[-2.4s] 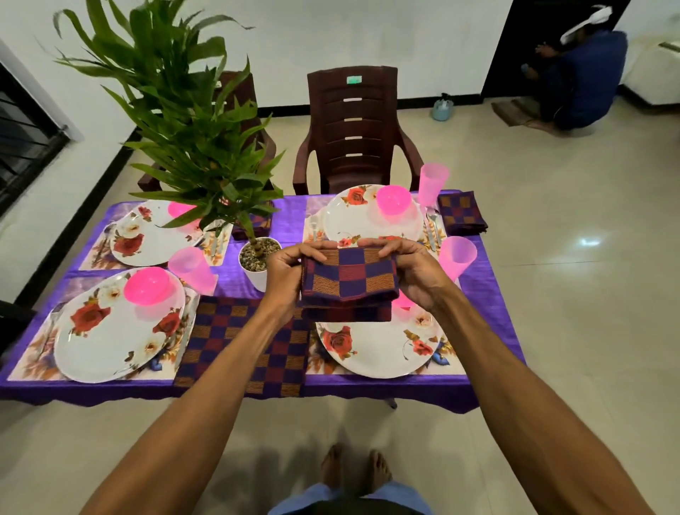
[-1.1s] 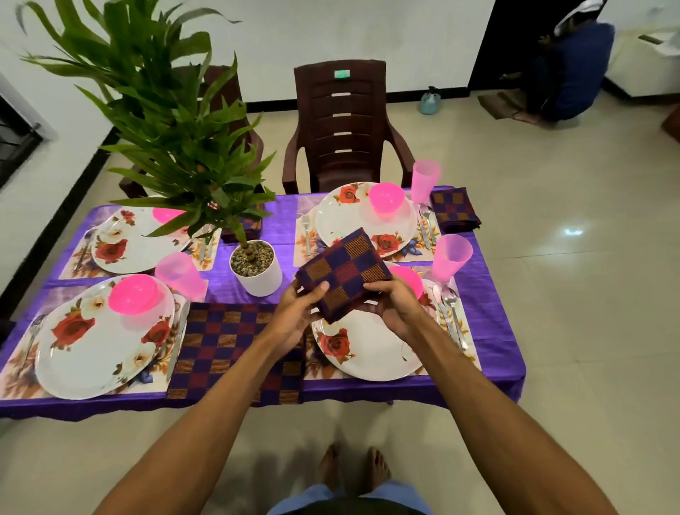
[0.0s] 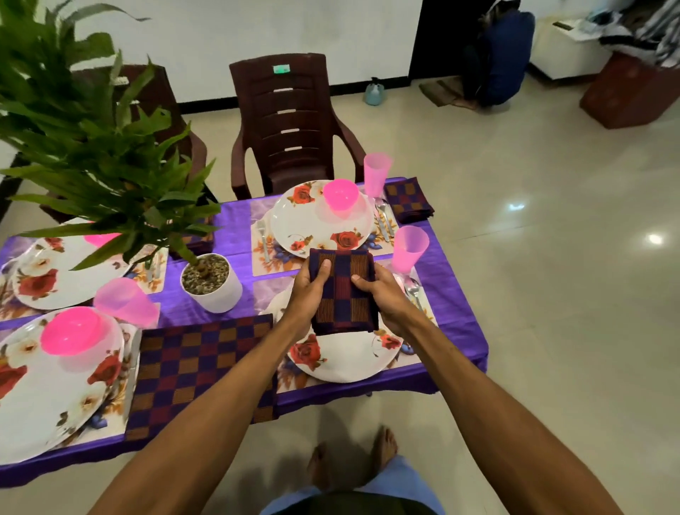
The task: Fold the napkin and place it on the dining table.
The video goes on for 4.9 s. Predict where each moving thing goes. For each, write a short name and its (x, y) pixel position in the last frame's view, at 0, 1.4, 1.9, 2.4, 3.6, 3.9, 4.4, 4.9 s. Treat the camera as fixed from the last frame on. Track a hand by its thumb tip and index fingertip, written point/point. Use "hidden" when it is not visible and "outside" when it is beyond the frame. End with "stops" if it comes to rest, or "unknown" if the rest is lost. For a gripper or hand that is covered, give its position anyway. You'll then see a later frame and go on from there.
checkered cloth napkin: (343, 290) (427, 274) (432, 261) (438, 271) stops
checkered cloth napkin: (200, 372) (200, 372) (200, 372) (200, 372) (209, 378) (199, 377) (219, 352) (255, 343)
left hand: (328, 259)/(330, 255) (386, 240)/(383, 241) (370, 250)/(370, 250) (298, 286)/(301, 285) (160, 349)/(145, 330) (137, 354)/(127, 352) (194, 335)/(184, 323) (232, 317)/(235, 305)
right hand: (353, 276)/(350, 265) (442, 262)/(444, 256) (442, 262)/(449, 250) (360, 281)/(356, 272) (260, 333)/(255, 311) (249, 329)/(245, 324) (227, 320)/(227, 313) (244, 323)/(237, 310)

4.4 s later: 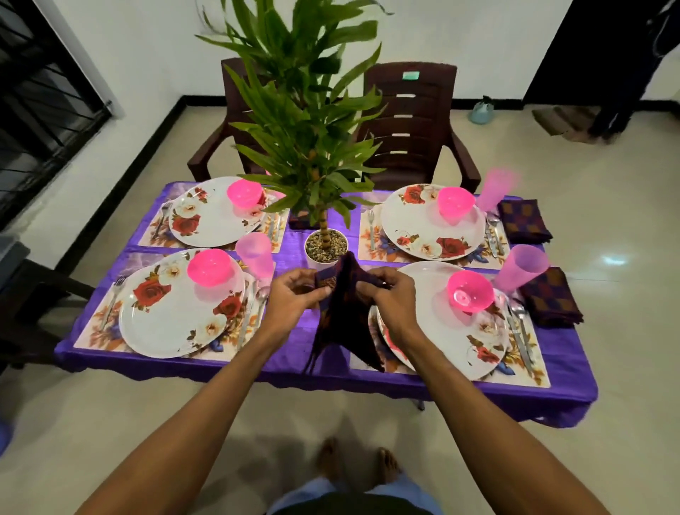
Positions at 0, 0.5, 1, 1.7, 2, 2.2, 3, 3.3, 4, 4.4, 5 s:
checkered cloth napkin: (344, 313) (381, 312) (379, 294) (383, 300) (378, 300) (374, 300) (338, 304) (327, 325) (296, 306) (296, 302) (294, 299)
left hand: (328, 292)/(320, 280) (369, 284)/(373, 274) (355, 257)/(360, 250) (347, 293)/(366, 283) (343, 288)/(361, 283) (342, 293)/(361, 282) (341, 325)/(316, 308) (307, 319)/(303, 324) (272, 301)/(266, 286) (277, 314)/(276, 297) (278, 314)/(275, 294)
right hand: (358, 287)/(359, 280) (377, 293)/(373, 279) (395, 304)/(390, 276) (421, 293)/(419, 283) (409, 278)/(399, 277) (390, 307)/(389, 283) (364, 304)/(355, 297) (344, 306)/(335, 298) (304, 299)/(306, 289) (306, 303)/(313, 289) (303, 303)/(308, 283)

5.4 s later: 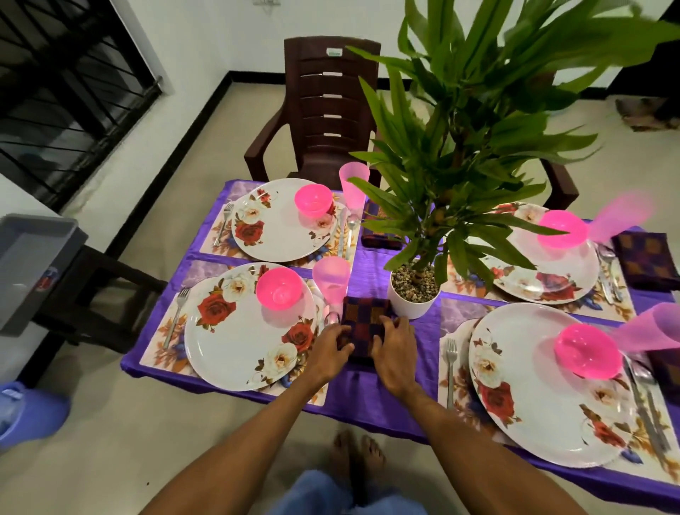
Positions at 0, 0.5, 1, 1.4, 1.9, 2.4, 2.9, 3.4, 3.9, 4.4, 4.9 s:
white rose-patterned plate: (251, 326) (251, 326) (251, 326) (251, 326) (251, 325) (248, 326) (244, 323) (242, 326) (239, 326) stops
left hand: (350, 346)/(348, 329) (268, 299)/(274, 291) (215, 301)/(221, 295) (171, 316)/(170, 309) (175, 311)/(171, 313) (167, 311)/(166, 312) (163, 309)/(160, 310) (162, 309)/(159, 309) (176, 312)/(169, 311) (171, 308)/(167, 308) (169, 303)/(165, 305)
right hand: (379, 343)/(383, 322) (331, 317)/(329, 314) (289, 316)/(289, 308) (298, 335)/(305, 324) (294, 342)/(311, 323) (293, 341)/(307, 326) (287, 338)/(301, 323) (286, 343)/(297, 331) stops

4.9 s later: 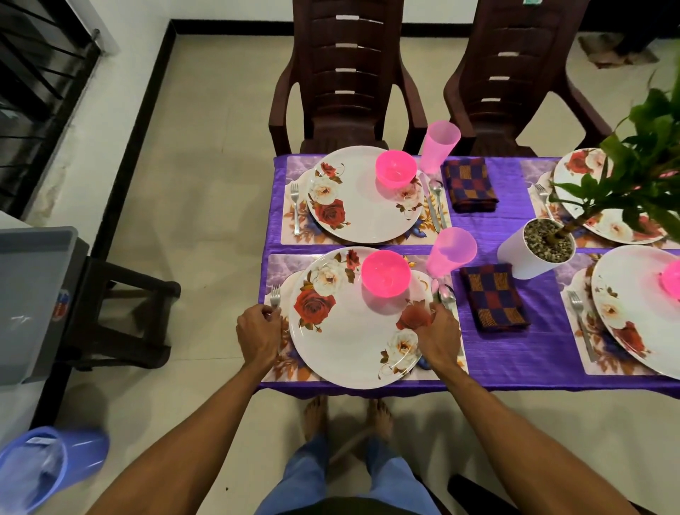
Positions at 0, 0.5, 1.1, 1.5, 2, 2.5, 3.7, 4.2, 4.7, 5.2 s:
steel table knife: hidden (443, 312) (441, 312) (439, 313) (427, 320) (425, 321) (428, 336) stops
steel spoon: (448, 298) (448, 298) (448, 298) (448, 298) (448, 298) (448, 298) (446, 311) (447, 311) (447, 329) (447, 329)
left hand: (282, 308)/(273, 311) (288, 316)/(277, 311) (290, 311)/(285, 310) (339, 310)/(337, 307) (350, 316)/(350, 309) (357, 321)/(356, 314) (364, 318)/(362, 310) (360, 310)/(357, 303) (350, 279)/(343, 270) (358, 267)/(341, 272)
right hand: (412, 324)/(422, 310) (400, 325)/(419, 308) (431, 320)/(434, 310) (442, 330)/(443, 325) (429, 338)/(432, 332) (424, 336)/(428, 330) (447, 324)/(450, 317) (451, 315)/(455, 311) (428, 278)/(468, 254) (422, 263)/(454, 250)

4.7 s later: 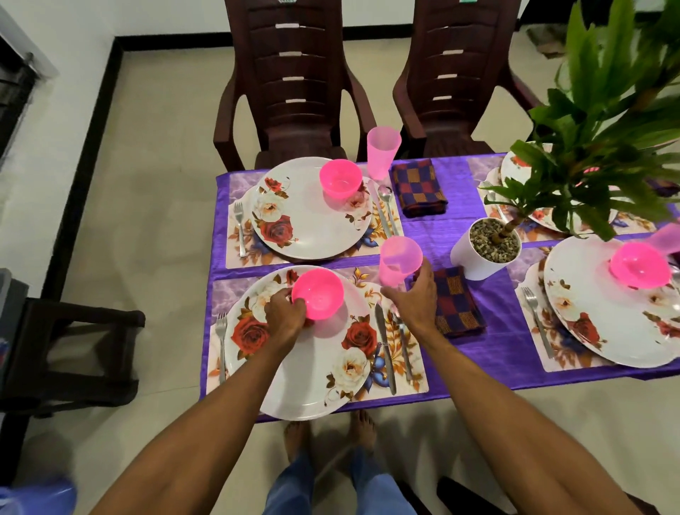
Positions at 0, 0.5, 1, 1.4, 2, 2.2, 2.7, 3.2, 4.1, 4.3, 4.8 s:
checkered cloth napkin: (457, 303) (457, 303) (457, 303) (457, 303) (447, 299) (442, 299) (436, 292) (433, 296) stops
left hand: (300, 299)/(293, 290) (305, 287)/(291, 292) (298, 277)/(285, 289) (296, 275)/(285, 291) (341, 288)/(336, 289) (348, 292)/(344, 291) (347, 293)/(343, 291) (342, 295)/(338, 293) (242, 229)/(242, 227) (223, 232)/(224, 229) (229, 229)/(230, 226)
right hand: (379, 291)/(418, 262) (369, 277)/(402, 259) (373, 285)/(406, 262) (376, 294)/(413, 266) (427, 327)/(432, 302) (420, 324)/(424, 297) (415, 317)/(417, 290) (428, 312)/(428, 301) (350, 202)/(350, 189) (378, 207)/(376, 206) (396, 221)/(398, 223)

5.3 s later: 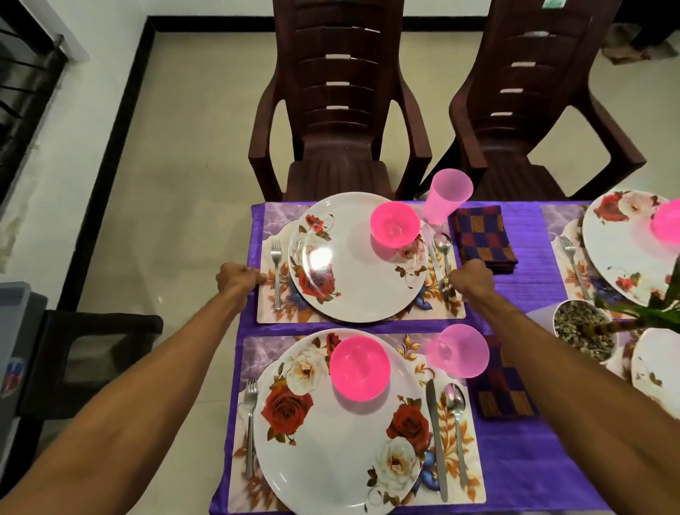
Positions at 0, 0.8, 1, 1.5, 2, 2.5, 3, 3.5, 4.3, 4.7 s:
white rose-patterned plate: (358, 257) (349, 257) (349, 256) (349, 257) (349, 257) (349, 257) (349, 257) (342, 257) stops
steel fork: (276, 272) (276, 272) (276, 272) (276, 272) (267, 259) (262, 250) (263, 243) stops
left hand: (270, 277)/(260, 275) (255, 273)/(250, 273) (255, 273)/(249, 273) (256, 280)/(251, 277) (273, 265)/(264, 264) (263, 263)/(260, 257) (287, 257)/(277, 260) (275, 264)/(271, 259) (267, 257)/(261, 260) (294, 241)/(289, 243)
right hand: (456, 277)/(459, 280) (445, 276)/(450, 282) (441, 277)/(448, 282) (442, 278)/(447, 281) (435, 268)/(437, 264) (434, 261)/(439, 254) (422, 265)/(427, 259) (411, 268)/(413, 265) (435, 256)/(430, 252) (426, 269)/(429, 267)

